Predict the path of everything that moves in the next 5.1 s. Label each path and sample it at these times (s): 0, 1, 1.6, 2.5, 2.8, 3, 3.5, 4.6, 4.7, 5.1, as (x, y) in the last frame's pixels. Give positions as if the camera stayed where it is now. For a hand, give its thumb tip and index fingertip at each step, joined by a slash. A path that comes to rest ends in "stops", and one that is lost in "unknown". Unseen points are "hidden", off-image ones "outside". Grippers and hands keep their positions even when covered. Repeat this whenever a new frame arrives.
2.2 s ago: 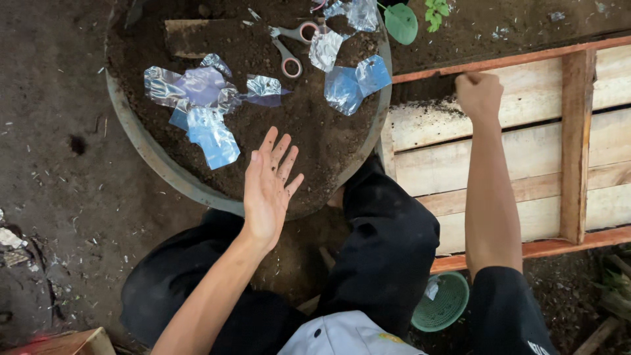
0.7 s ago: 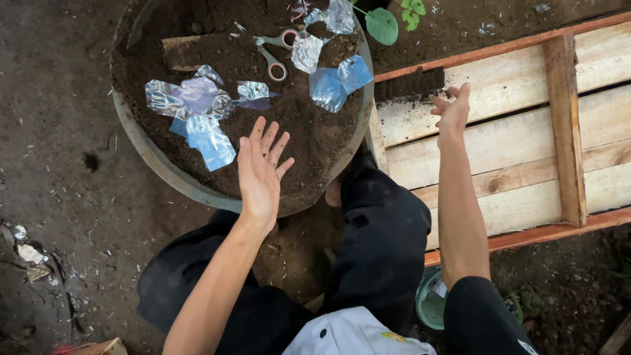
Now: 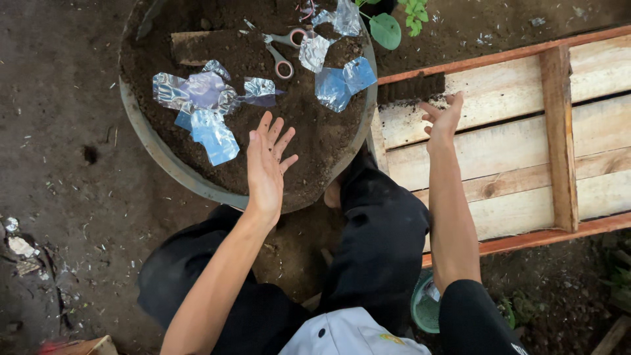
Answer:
small bluish clear plastic sleeve: (220, 145) (220, 145) (220, 145) (220, 145) (220, 145) (222, 153) (249, 111) (280, 87) (280, 88) (292, 89)
left hand: (254, 132)/(268, 112) (269, 133)/(282, 114) (271, 134)/(285, 116) (214, 131)/(208, 128) (129, 74)/(148, 128) (129, 76)/(155, 116) (151, 69)/(169, 112) (254, 76)/(260, 85) (251, 77)/(254, 92) (257, 77)/(255, 85)
right hand: (460, 93)/(447, 98) (441, 97)/(425, 107) (425, 97)/(411, 110) (286, 143)/(278, 129) (231, 163)/(219, 141) (234, 172)/(226, 161) (254, 114)/(244, 106) (294, 83)/(294, 78) (292, 85)/(295, 80) (313, 76)/(318, 81)

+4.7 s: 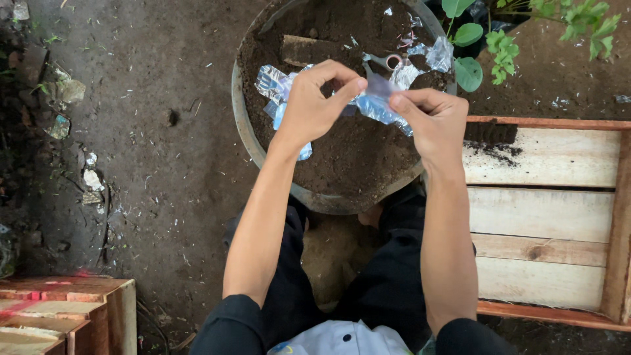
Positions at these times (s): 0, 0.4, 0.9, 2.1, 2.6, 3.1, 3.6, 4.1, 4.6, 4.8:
small bluish clear plastic sleeve: (377, 97) (386, 100) (370, 111) (379, 111) (378, 104) (369, 110) (372, 101) (375, 97) (359, 101) (368, 100)
left hand: (364, 81)/(361, 94) (370, 82)/(363, 89) (379, 96)/(378, 96) (383, 101)/(378, 112) (382, 107)/(362, 113) (382, 104)/(368, 115) (374, 97)/(370, 102) (375, 88)/(376, 100) (363, 118)/(373, 70) (352, 102)/(361, 89)
right hand: (390, 96)/(393, 94) (407, 94)/(411, 99) (374, 112)/(372, 102) (393, 104)/(399, 82) (395, 109)/(399, 82) (373, 120)/(379, 77) (381, 105)/(397, 63) (369, 112)/(391, 100) (379, 137)/(361, 86) (377, 136)/(357, 99)

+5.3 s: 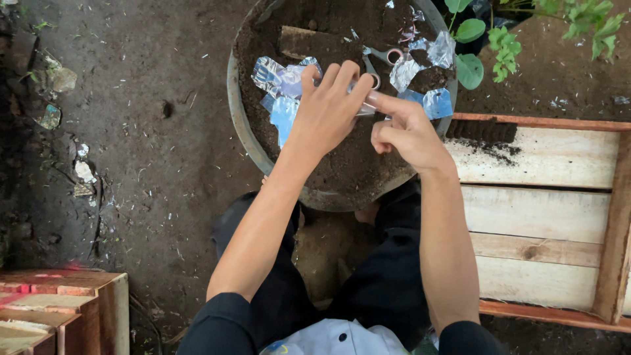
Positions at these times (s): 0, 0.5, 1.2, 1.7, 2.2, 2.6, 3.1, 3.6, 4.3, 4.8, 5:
small bluish clear plastic sleeve: (367, 103) (350, 92) (310, 78) (311, 89) (345, 150) (353, 159) stops
left hand: (343, 88)/(361, 86) (367, 85)/(358, 78) (337, 70)/(319, 72) (337, 84)/(321, 82) (369, 156)/(356, 144) (368, 164)/(359, 152) (370, 168)/(365, 157) (369, 171)/(367, 156) (371, 167)/(369, 158) (378, 167)/(369, 157) (379, 167)/(370, 156)
right hand: (378, 134)/(354, 97) (390, 102)/(377, 93) (301, 164)/(309, 156) (334, 131)/(337, 141) (399, 71)/(393, 109) (402, 77)/(393, 115) (398, 86)/(384, 126) (401, 86)/(390, 126) (389, 90)/(380, 130) stops

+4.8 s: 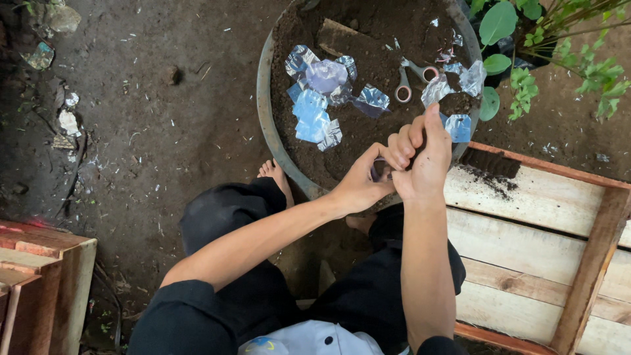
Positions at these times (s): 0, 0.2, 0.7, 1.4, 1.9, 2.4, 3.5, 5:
small bluish clear plastic sleeve: (381, 170) (381, 170) (382, 170) (382, 170) (381, 173) (375, 165) (377, 160) (374, 144)
left hand: (403, 180)/(395, 169) (403, 180)/(396, 168) (399, 184)/(396, 163) (400, 184)/(395, 162) (382, 161)/(390, 155) (357, 131)/(383, 147) (352, 125)/(385, 145) (334, 117)/(372, 123)
right hand: (439, 108)/(418, 146) (442, 108)/(419, 146) (444, 113)/(426, 154) (456, 115)/(430, 157) (460, 116)/(433, 157) (435, 115)/(424, 148) (444, 117)/(424, 154) (372, 140)/(384, 134)

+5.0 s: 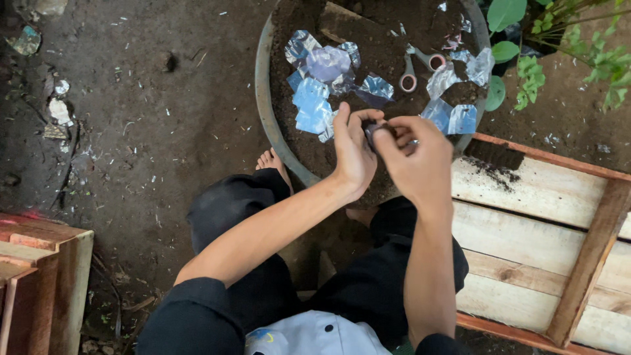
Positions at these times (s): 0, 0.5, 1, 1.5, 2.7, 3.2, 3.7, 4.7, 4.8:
small bluish clear plastic sleeve: (378, 136) (385, 134) (423, 135) (537, 168) (517, 162) (526, 164) stops
left hand: (336, 108)/(376, 114) (340, 113)/(382, 120) (359, 108)/(368, 103) (381, 117)/(372, 95) (375, 111)/(377, 94) (381, 110)/(382, 91) (382, 149)/(378, 144) (275, 91)/(298, 51) (287, 83)/(301, 46)
right hand: (376, 133)/(389, 126) (366, 141)/(388, 125) (411, 141)/(416, 125) (523, 171)/(529, 167) (556, 158)/(550, 164) (571, 145)/(564, 154) (489, 144)/(493, 139) (378, 107)/(375, 106) (352, 121)/(349, 117)

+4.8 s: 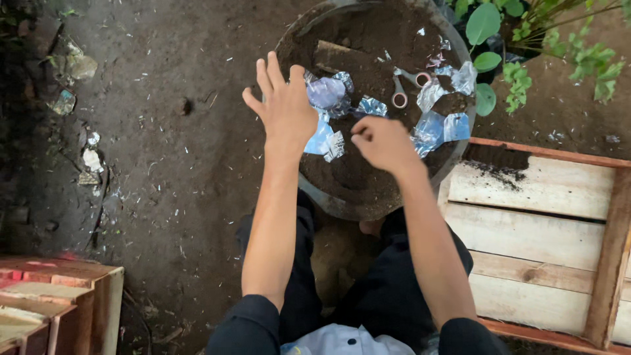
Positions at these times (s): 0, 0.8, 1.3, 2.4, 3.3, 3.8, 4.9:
crinkled silvery clear plastic sleeve: (333, 146) (376, 109) (399, 109) (408, 117) (406, 124) (416, 116) (421, 109)
left hand: (292, 111)/(301, 79) (373, 84)/(369, 93) (389, 87)/(388, 95) (414, 99)/(415, 111) (416, 111)/(414, 121) (414, 108)/(422, 103) (420, 107)/(416, 107)
right hand: (353, 137)/(350, 134) (390, 114)/(393, 113) (414, 113)/(424, 115) (411, 104)/(413, 110) (414, 116)/(427, 89) (418, 117)/(437, 86) (409, 118)/(431, 100)

